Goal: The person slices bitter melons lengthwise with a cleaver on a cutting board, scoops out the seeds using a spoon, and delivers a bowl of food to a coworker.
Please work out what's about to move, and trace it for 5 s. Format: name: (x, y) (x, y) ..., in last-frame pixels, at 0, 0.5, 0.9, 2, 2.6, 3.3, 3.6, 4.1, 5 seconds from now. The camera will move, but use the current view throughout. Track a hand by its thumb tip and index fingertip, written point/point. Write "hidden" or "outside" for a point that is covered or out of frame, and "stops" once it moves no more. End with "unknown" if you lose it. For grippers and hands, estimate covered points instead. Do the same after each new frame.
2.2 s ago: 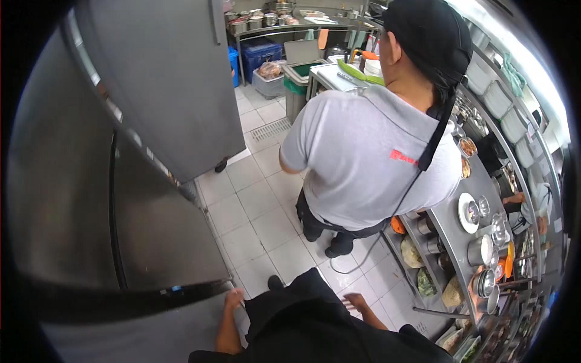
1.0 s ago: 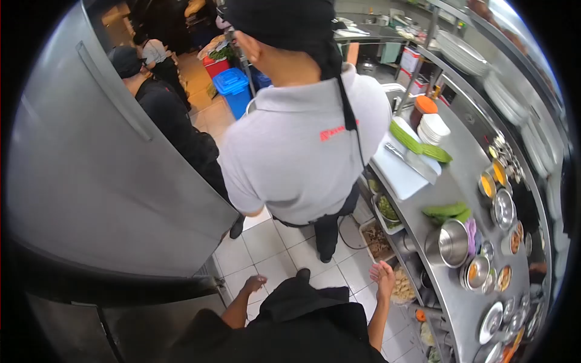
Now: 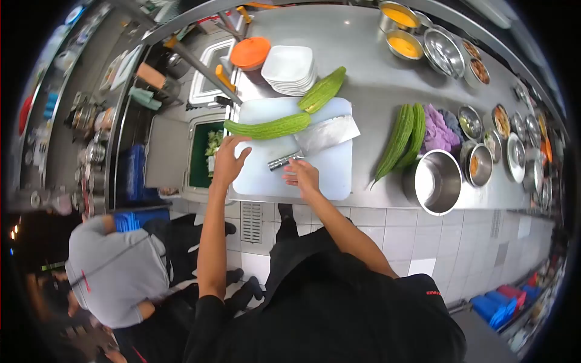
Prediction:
steel cleaver: (320, 138) (319, 141) (338, 200) (352, 186) (341, 185) (314, 191) (303, 195) stops
light green bitter melon: (269, 128) (274, 128) (287, 172) (300, 174) (298, 175) (296, 179) (292, 178) (267, 178) (294, 183)
left hand: (249, 147)/(248, 136) (268, 141)/(272, 121) (278, 182)/(288, 163) (299, 169)/(300, 166) (299, 170)/(300, 166) (300, 174)/(301, 170) (299, 178)/(301, 175) (294, 181)/(292, 178) (273, 176)/(269, 173)
right hand: (290, 157)/(293, 159) (296, 160)/(303, 168) (338, 224)/(335, 225) (356, 198)/(357, 207) (345, 200)/(347, 207) (317, 200)/(316, 205) (309, 204)/(309, 211) (304, 196)/(307, 201) (303, 202)/(307, 210)

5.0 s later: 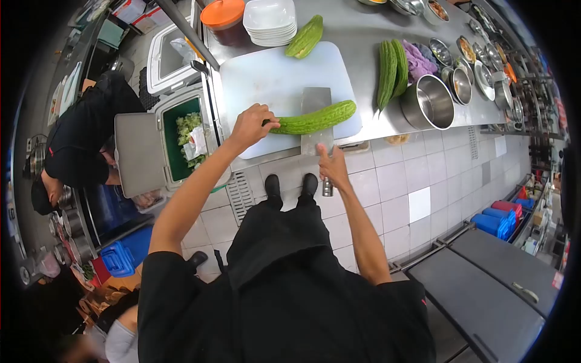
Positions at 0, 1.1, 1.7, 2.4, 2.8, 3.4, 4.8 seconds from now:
steel cleaver: (317, 134) (298, 134) (286, 130) (313, 125) (305, 111) (328, 130) (315, 111)
light green bitter melon: (307, 123) (318, 113) (319, 112) (321, 71) (302, 39) (371, 32) (367, 60)
long dark green bitter melon: (387, 73) (387, 73) (387, 73) (387, 73) (387, 73) (387, 73) (264, 120)
left hand: (278, 123)/(273, 121) (275, 116)/(272, 115) (279, 114)/(275, 111) (340, 64)/(331, 52) (316, 16)/(307, 15) (369, 43)/(364, 27) (251, 134)/(254, 110)
right hand: (317, 145)/(322, 153) (304, 138)/(303, 147) (283, 136)/(279, 144) (307, 141)/(315, 137) (306, 137)/(312, 133) (337, 158)/(338, 160) (328, 146)/(334, 145)

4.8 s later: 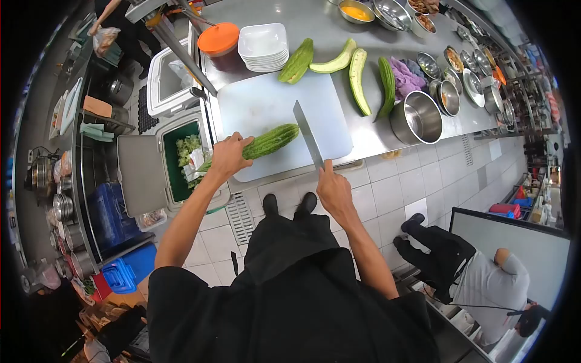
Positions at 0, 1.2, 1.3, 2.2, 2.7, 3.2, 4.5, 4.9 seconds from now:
steel cleaver: (309, 136) (321, 134) (329, 131) (336, 131) (225, 146) (352, 163) (351, 155) (331, 152)
long dark green bitter melon: (261, 145) (262, 144) (272, 138) (239, 151) (160, 168) (296, 142) (305, 144) (303, 143)
left hand: (249, 159)/(252, 136) (264, 146)/(242, 128) (259, 147)/(247, 122) (224, 178)/(216, 161) (170, 196)/(166, 184) (270, 153)/(270, 133) (278, 152)/(281, 135) (278, 152)/(281, 134)
right hand: (321, 169)/(326, 168) (333, 159)/(339, 158) (340, 158)/(346, 157) (335, 166)/(342, 160) (249, 171)/(252, 165) (358, 179)/(355, 188) (359, 170)/(359, 182) (340, 161)/(339, 173)

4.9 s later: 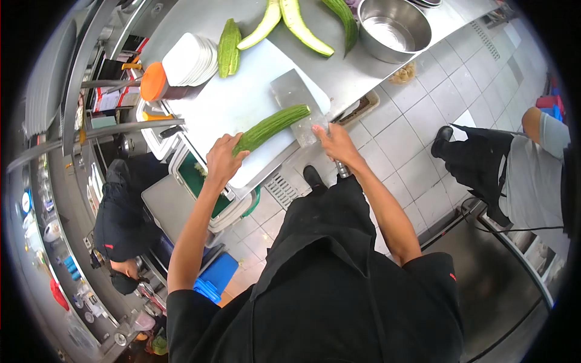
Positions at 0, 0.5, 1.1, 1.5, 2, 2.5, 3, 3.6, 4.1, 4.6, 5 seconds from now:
steel cleaver: (302, 120) (302, 123) (284, 135) (264, 154) (263, 152) (256, 168) (251, 169) (251, 133) (256, 128) (251, 130) (240, 117)
long dark green bitter melon: (268, 127) (266, 128) (266, 128) (268, 128) (261, 129) (262, 130) (263, 121) (212, 109) (221, 98) (222, 96) (195, 36)
left hand: (246, 151)/(241, 133) (234, 147)/(232, 146) (234, 149)/(233, 145) (235, 148)/(234, 146) (227, 159)/(226, 156) (226, 159)/(226, 156) (280, 127)/(265, 106) (202, 101)/(194, 89) (213, 86)/(203, 75) (216, 71)/(206, 67) outside/(190, 1)
right hand: (316, 125)/(325, 137) (309, 129)/(314, 143) (288, 147)/(294, 156) (270, 167)/(278, 176) (272, 163)/(280, 170) (262, 180)/(273, 187) (253, 172)/(265, 180) (266, 147)/(265, 137) (266, 133)/(272, 126) (269, 142)/(268, 135) (271, 138)/(270, 129)

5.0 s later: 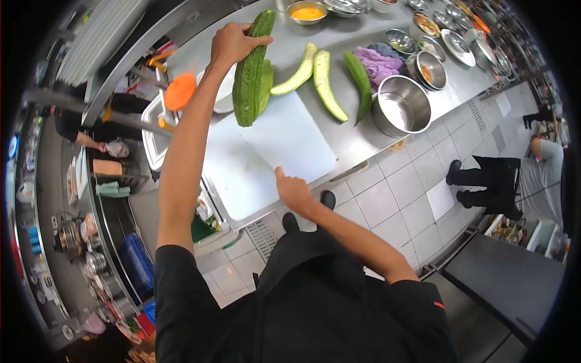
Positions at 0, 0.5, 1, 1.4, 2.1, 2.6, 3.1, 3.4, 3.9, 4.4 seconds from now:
steel cleaver: (260, 154) (274, 164) (279, 160) (282, 157) (262, 168) (285, 162) (268, 181) (267, 180) (263, 184) (291, 152)
long dark green bitter melon: (251, 69) (304, 75) (315, 78) stops
curved green bitter melon: (361, 83) (361, 83) (363, 89) (276, 97) (237, 192) (221, 182) (232, 187) (232, 190) (232, 190) (196, 204)
left hand: (274, 39)/(258, 34) (317, 54)/(308, 43) (356, 78)/(371, 75) (258, 116)/(249, 95) (242, 203)/(226, 194) (230, 196)/(215, 182) (243, 189)/(230, 176) (242, 194)/(234, 177) (241, 192)/(233, 176) (200, 213)/(187, 202)
right hand: (283, 180)/(283, 172) (283, 177)/(285, 174) (287, 177)/(288, 171) (305, 182)/(305, 172) (281, 200)/(286, 195) (302, 186)/(309, 181) (289, 206)/(295, 202) (288, 207)/(294, 204) (281, 206)/(287, 201) (298, 187)/(302, 175)

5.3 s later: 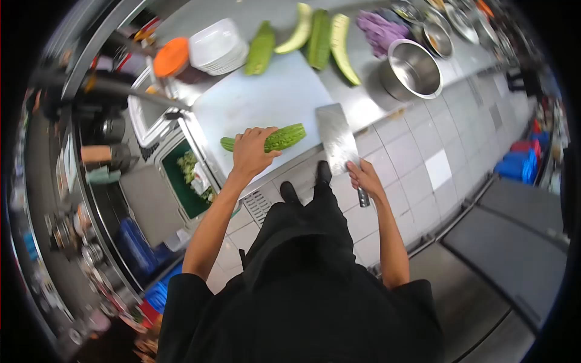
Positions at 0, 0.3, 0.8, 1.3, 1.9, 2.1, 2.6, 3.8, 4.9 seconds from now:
steel cleaver: (338, 141) (334, 140) (332, 138) (328, 134) (320, 136) (317, 138) (311, 142) (311, 151) (294, 141)
curved green bitter melon: (268, 140) (280, 142) (282, 139) (280, 139) (278, 137) (278, 137) (278, 137) (288, 146) (277, 140)
left hand: (278, 151)/(274, 128) (277, 149)/(280, 133) (279, 145)/(282, 134) (278, 141)/(283, 131) (277, 139)/(284, 129) (276, 139)/(283, 130) (276, 142)/(283, 131) (269, 148)/(266, 147) (245, 152)/(244, 150)
right hand: (349, 159)/(350, 167) (349, 156)/(351, 168) (349, 153)/(350, 160) (344, 149)/(343, 155) (334, 151)/(337, 156) (330, 152)/(333, 160) (319, 155)/(322, 166) (316, 160)/(320, 169) (299, 152)/(308, 160)

